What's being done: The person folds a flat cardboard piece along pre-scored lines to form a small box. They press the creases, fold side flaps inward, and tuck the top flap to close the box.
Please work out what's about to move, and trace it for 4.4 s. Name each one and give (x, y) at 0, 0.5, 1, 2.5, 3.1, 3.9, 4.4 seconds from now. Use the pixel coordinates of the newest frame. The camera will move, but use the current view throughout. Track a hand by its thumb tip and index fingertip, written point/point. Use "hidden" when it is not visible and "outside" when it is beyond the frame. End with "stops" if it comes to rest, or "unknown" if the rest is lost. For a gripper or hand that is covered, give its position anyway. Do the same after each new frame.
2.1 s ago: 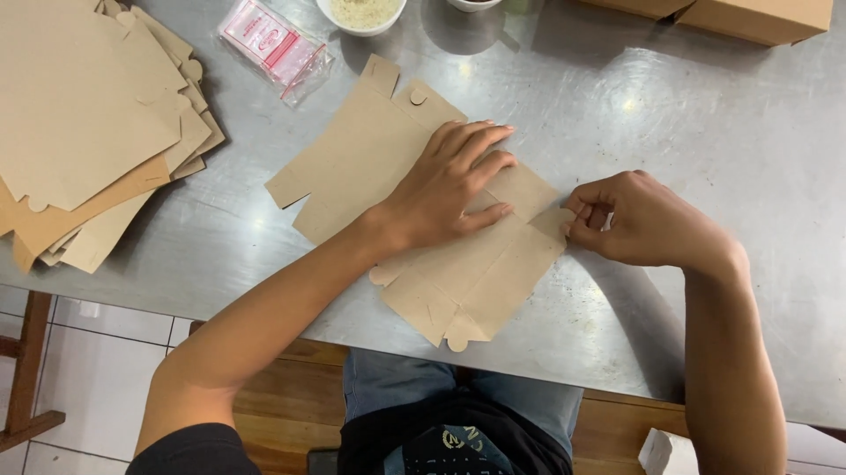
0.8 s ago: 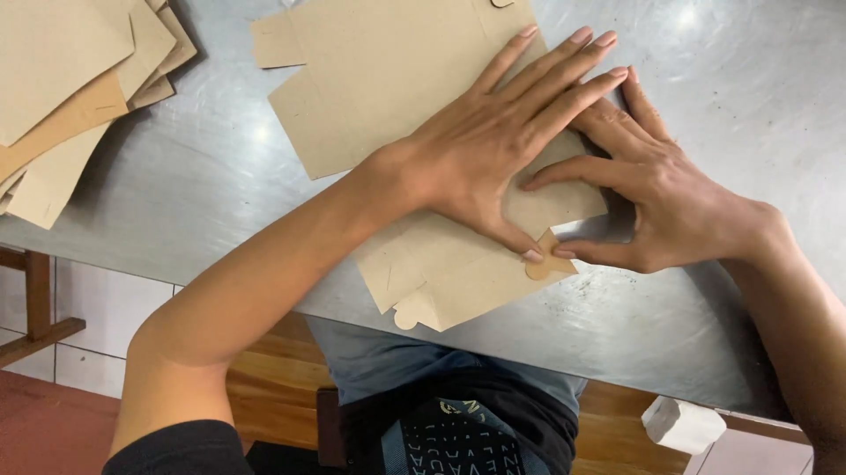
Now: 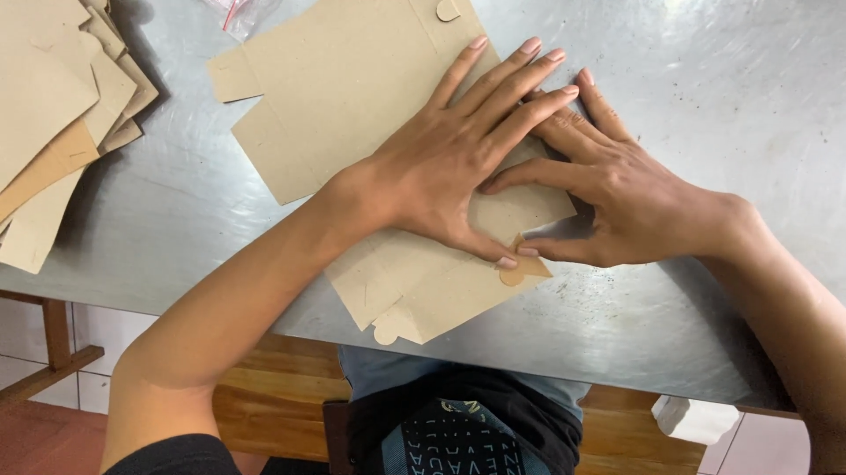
right hand: (518, 250)/(491, 178) (516, 240)/(491, 178) (529, 270)/(483, 185) (518, 242)/(491, 178) (529, 274)/(483, 180) (523, 265)/(485, 181) (513, 244)/(489, 177)

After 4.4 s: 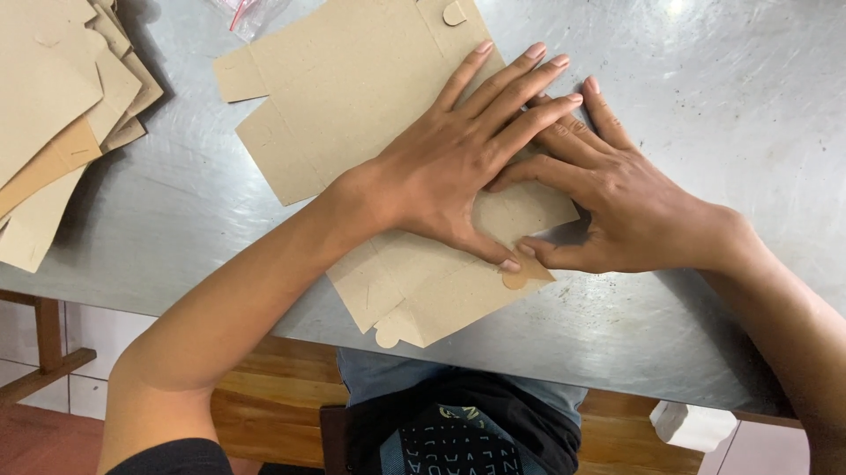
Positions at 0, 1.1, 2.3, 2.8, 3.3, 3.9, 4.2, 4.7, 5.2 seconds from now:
flat die-cut cardboard box blank: (399, 158) (399, 159) (412, 135) (399, 137) (416, 114) (420, 121) stops
left hand: (539, 280)/(578, 95) (528, 280)/(577, 99) (525, 259)/(572, 70) (565, 207)/(574, 55) (470, 259)/(541, 96) (471, 283)/(541, 104) (482, 284)/(547, 109) (488, 284)/(566, 134) (463, 272)/(518, 78)
right hand: (516, 246)/(494, 180) (538, 278)/(489, 181) (400, 356)/(406, 334) (391, 325)/(396, 324) (502, 268)/(517, 273) (498, 259)/(493, 217) (490, 261)/(485, 223) (494, 262)/(497, 236) (490, 262)/(478, 229)

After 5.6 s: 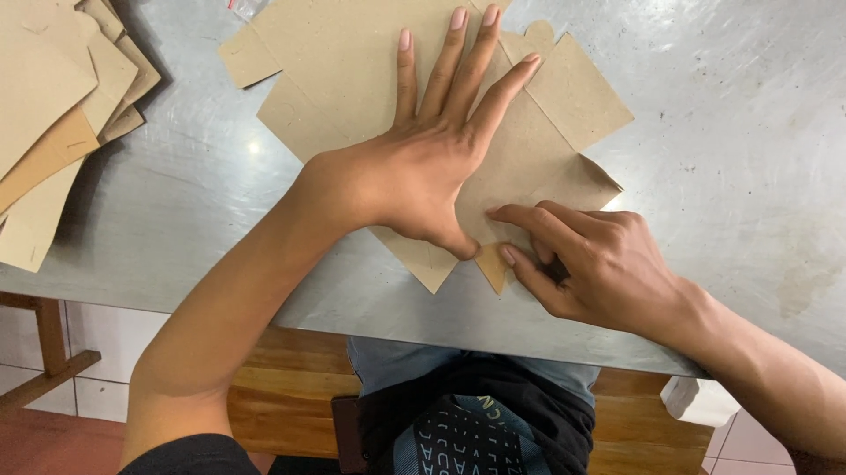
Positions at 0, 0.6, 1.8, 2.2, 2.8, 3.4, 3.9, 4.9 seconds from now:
left hand: (481, 263)/(533, 55) (500, 279)/(555, 87) (479, 251)/(531, 44) (504, 269)/(550, 65) (504, 267)/(574, 100) (503, 270)/(577, 109) (484, 251)/(542, 56) (485, 283)/(473, 266)
right hand: (505, 246)/(496, 214) (508, 245)/(496, 216) (504, 248)/(493, 213) (505, 247)/(496, 217) (510, 246)/(506, 221) (510, 246)/(506, 218) (504, 247)/(494, 215) (633, 158)/(604, 176)

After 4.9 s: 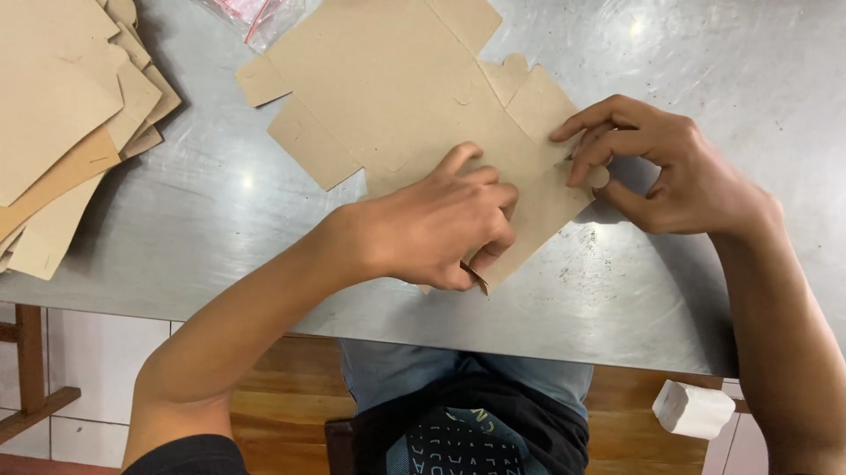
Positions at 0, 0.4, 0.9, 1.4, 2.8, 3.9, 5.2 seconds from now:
left hand: (474, 286)/(462, 268) (451, 257)/(432, 252) (483, 283)/(428, 221) (509, 218)/(512, 149) (518, 194)/(493, 186) (522, 179)/(502, 176) (522, 182)/(504, 172)
right hand: (598, 168)/(574, 184) (602, 157)/(586, 148) (558, 151)/(573, 134) (548, 157)/(578, 141) (526, 128)/(557, 126) (556, 172)/(549, 140) (536, 126)/(549, 121)

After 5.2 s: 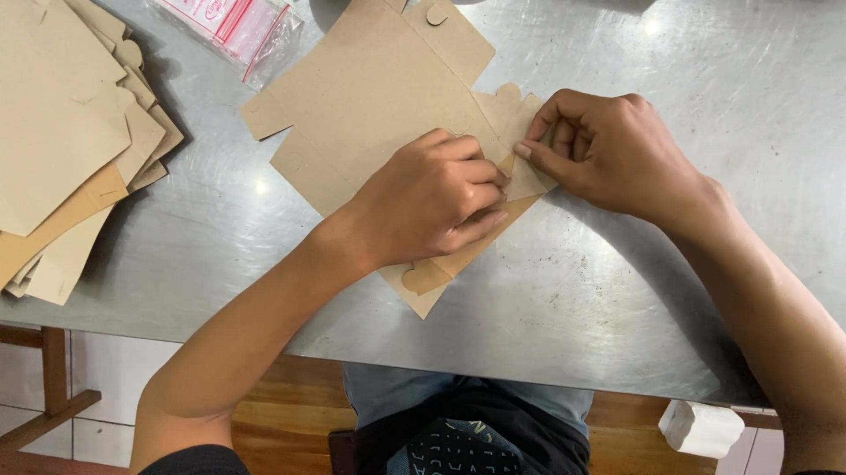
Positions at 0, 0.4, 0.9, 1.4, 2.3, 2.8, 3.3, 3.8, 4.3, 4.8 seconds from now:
left hand: (508, 210)/(491, 199) (507, 215)/(487, 209) (503, 219)/(479, 215) (407, 253)/(349, 238) (416, 272)/(422, 205) (428, 241)/(427, 202) (427, 245)/(430, 192) (449, 255)/(433, 189) (453, 255)/(442, 192) (460, 272)/(445, 191)
right hand: (523, 153)/(537, 148) (539, 188)/(539, 158) (531, 179)/(536, 154) (519, 155)/(529, 144) (491, 192)/(483, 207) (460, 227)/(477, 203) (452, 239)/(480, 205) (452, 239)/(481, 202) (451, 243)/(484, 204) (450, 246)/(479, 201)

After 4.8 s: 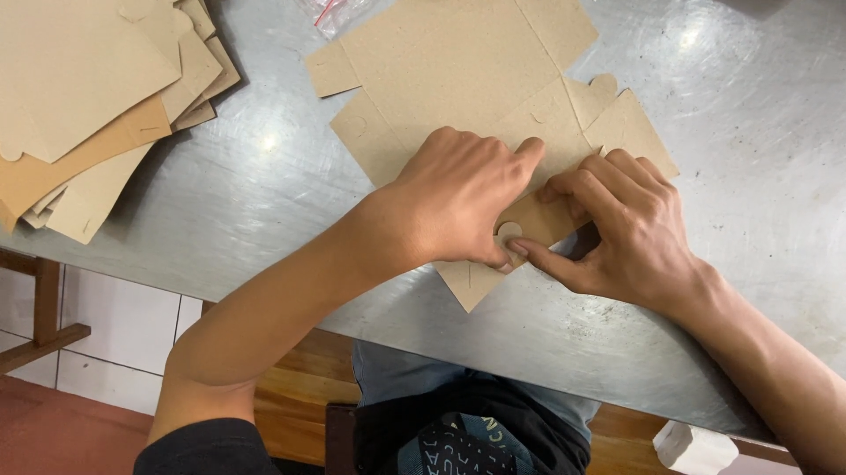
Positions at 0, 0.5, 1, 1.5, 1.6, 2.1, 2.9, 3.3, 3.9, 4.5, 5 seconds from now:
left hand: (508, 268)/(509, 180) (469, 233)/(495, 185) (468, 233)/(495, 188) (474, 237)/(497, 187) (476, 238)/(499, 187) (486, 240)/(507, 187) (507, 254)/(509, 186) (483, 248)/(507, 193) (472, 227)/(500, 194) (544, 270)/(493, 211) (470, 270)/(493, 217)
right hand: (512, 241)/(552, 198) (508, 241)/(554, 200) (509, 243)/(555, 199) (510, 242)/(555, 201) (508, 241)/(555, 200) (509, 240)/(553, 199) (512, 238)/(550, 199) (510, 240)/(554, 202) (509, 241)/(556, 200) (595, 198)/(597, 142) (654, 185)/(608, 162)

